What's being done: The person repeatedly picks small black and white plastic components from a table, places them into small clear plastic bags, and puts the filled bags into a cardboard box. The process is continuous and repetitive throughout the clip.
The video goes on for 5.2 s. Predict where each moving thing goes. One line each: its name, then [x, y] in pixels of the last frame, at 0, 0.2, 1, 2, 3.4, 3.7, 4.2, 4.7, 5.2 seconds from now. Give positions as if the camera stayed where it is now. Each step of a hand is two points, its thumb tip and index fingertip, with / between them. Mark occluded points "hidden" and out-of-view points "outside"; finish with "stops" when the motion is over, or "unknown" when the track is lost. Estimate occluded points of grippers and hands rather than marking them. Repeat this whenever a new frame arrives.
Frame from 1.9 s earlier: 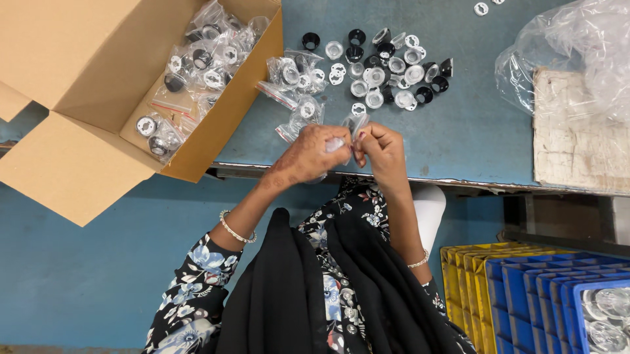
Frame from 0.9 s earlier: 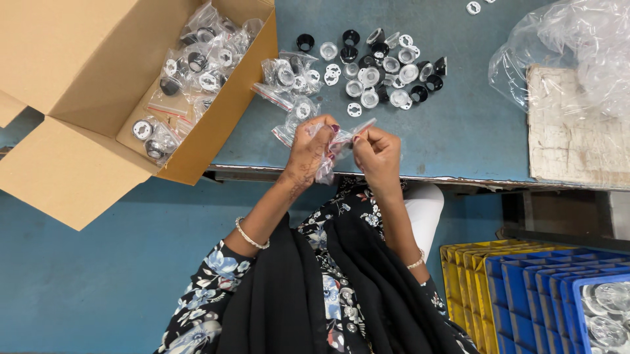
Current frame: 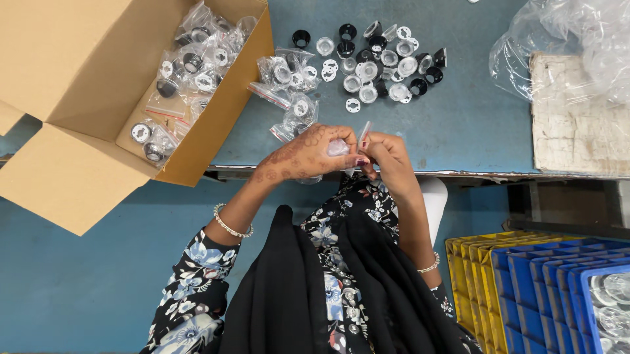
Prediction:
bunch of empty clear bags: [325, 160] [320, 164] [359, 159] [304, 41] [343, 23] [333, 13] [247, 129] [247, 151] [307, 155]
clear zip bag of parts: [358, 148] [352, 152] [363, 126] [357, 46] [377, 27] [357, 24] hidden hidden hidden
clear zip bag of parts: [296, 117] [296, 117] [296, 117] [296, 117] [296, 117] [296, 117] [296, 117] [294, 122] [317, 109]
left hand: [364, 163]/[351, 154] [353, 159]/[343, 163] [367, 163]/[374, 135] [329, 32]/[326, 45] [356, 24]/[346, 21] [345, 15]/[336, 12] [262, 111]/[259, 100] [257, 134]/[251, 125] [324, 135]/[311, 112]
right hand: [368, 145]/[362, 159] [367, 150]/[359, 161] [358, 149]/[360, 116] [384, 70]/[398, 49] [417, 68]/[417, 66] [431, 63]/[431, 61] outside [291, 146]/[297, 120] [337, 126]/[324, 106]

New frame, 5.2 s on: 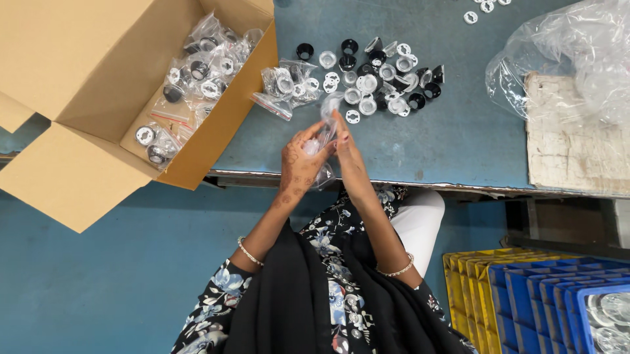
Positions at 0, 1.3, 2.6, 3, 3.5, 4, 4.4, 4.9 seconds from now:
bunch of empty clear bags: [317, 162] [322, 171] [311, 139] [320, 143] [296, 124] [302, 128] [296, 137] [289, 137]
clear zip bag of parts: [330, 118] [339, 135] [353, 129] [371, 107] [324, 87] [325, 125] [322, 122] hidden
left hand: [335, 143]/[323, 120] [334, 148]/[328, 141] [320, 108]/[315, 114] [337, 119]/[338, 118] [295, 100]/[289, 101] [300, 104]/[291, 100] [307, 116]/[295, 122] [286, 121]/[280, 108]
right hand: [349, 135]/[336, 116] [347, 140]/[348, 142] [357, 130]/[355, 128] [377, 105]/[374, 105] [389, 89]/[384, 92] [405, 61]/[404, 60] [422, 47]/[423, 48] [402, 27]/[400, 23]

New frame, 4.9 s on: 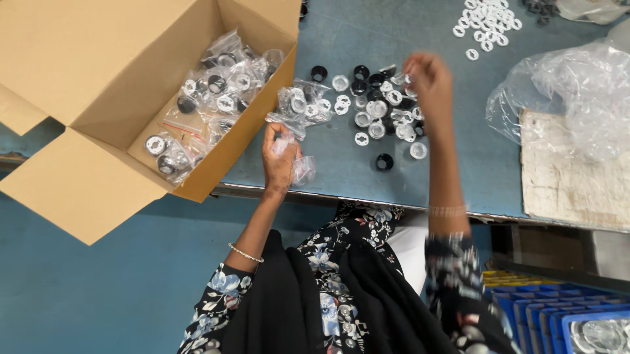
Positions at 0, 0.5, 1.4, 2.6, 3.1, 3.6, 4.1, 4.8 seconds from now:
bunch of empty clear bags: [295, 160] [283, 126] [290, 151] [319, 194] [321, 195] [317, 196] [321, 201] [311, 197]
clear zip bag of parts: [290, 110] [295, 109] [308, 121] [339, 166] [334, 158] [332, 166] [341, 170] [348, 172]
black plastic cup: [384, 161] [400, 136] [396, 145] stops
clear plastic lens: [418, 150] [428, 109] [433, 145] stops
left hand: [294, 145]/[289, 132] [286, 132]/[289, 113] [305, 127]/[297, 127] [332, 167]/[336, 165] [337, 168]/[335, 164] [336, 175]/[334, 174] [339, 183]/[335, 180] [337, 177]/[329, 172]
right hand: [411, 66]/[408, 63] [393, 142]/[399, 110] outside [343, 179]/[341, 163] [343, 178]/[338, 158] [340, 175]/[338, 171] [347, 170]/[340, 176] [358, 170]/[352, 178]

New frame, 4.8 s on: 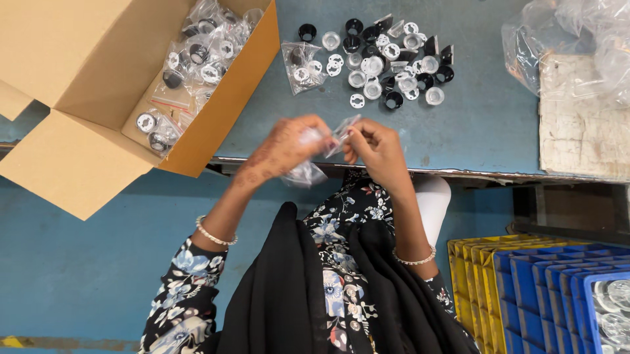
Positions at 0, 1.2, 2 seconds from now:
bunch of empty clear bags: [305, 165] [342, 158] [321, 139]
clear zip bag of parts: [342, 136] [339, 133] [363, 113]
left hand: [329, 141]/[322, 137] [351, 158]/[354, 134] [338, 114]/[338, 110]
right hand: [352, 132]/[348, 142] [344, 150]/[331, 132] [353, 123]/[354, 104]

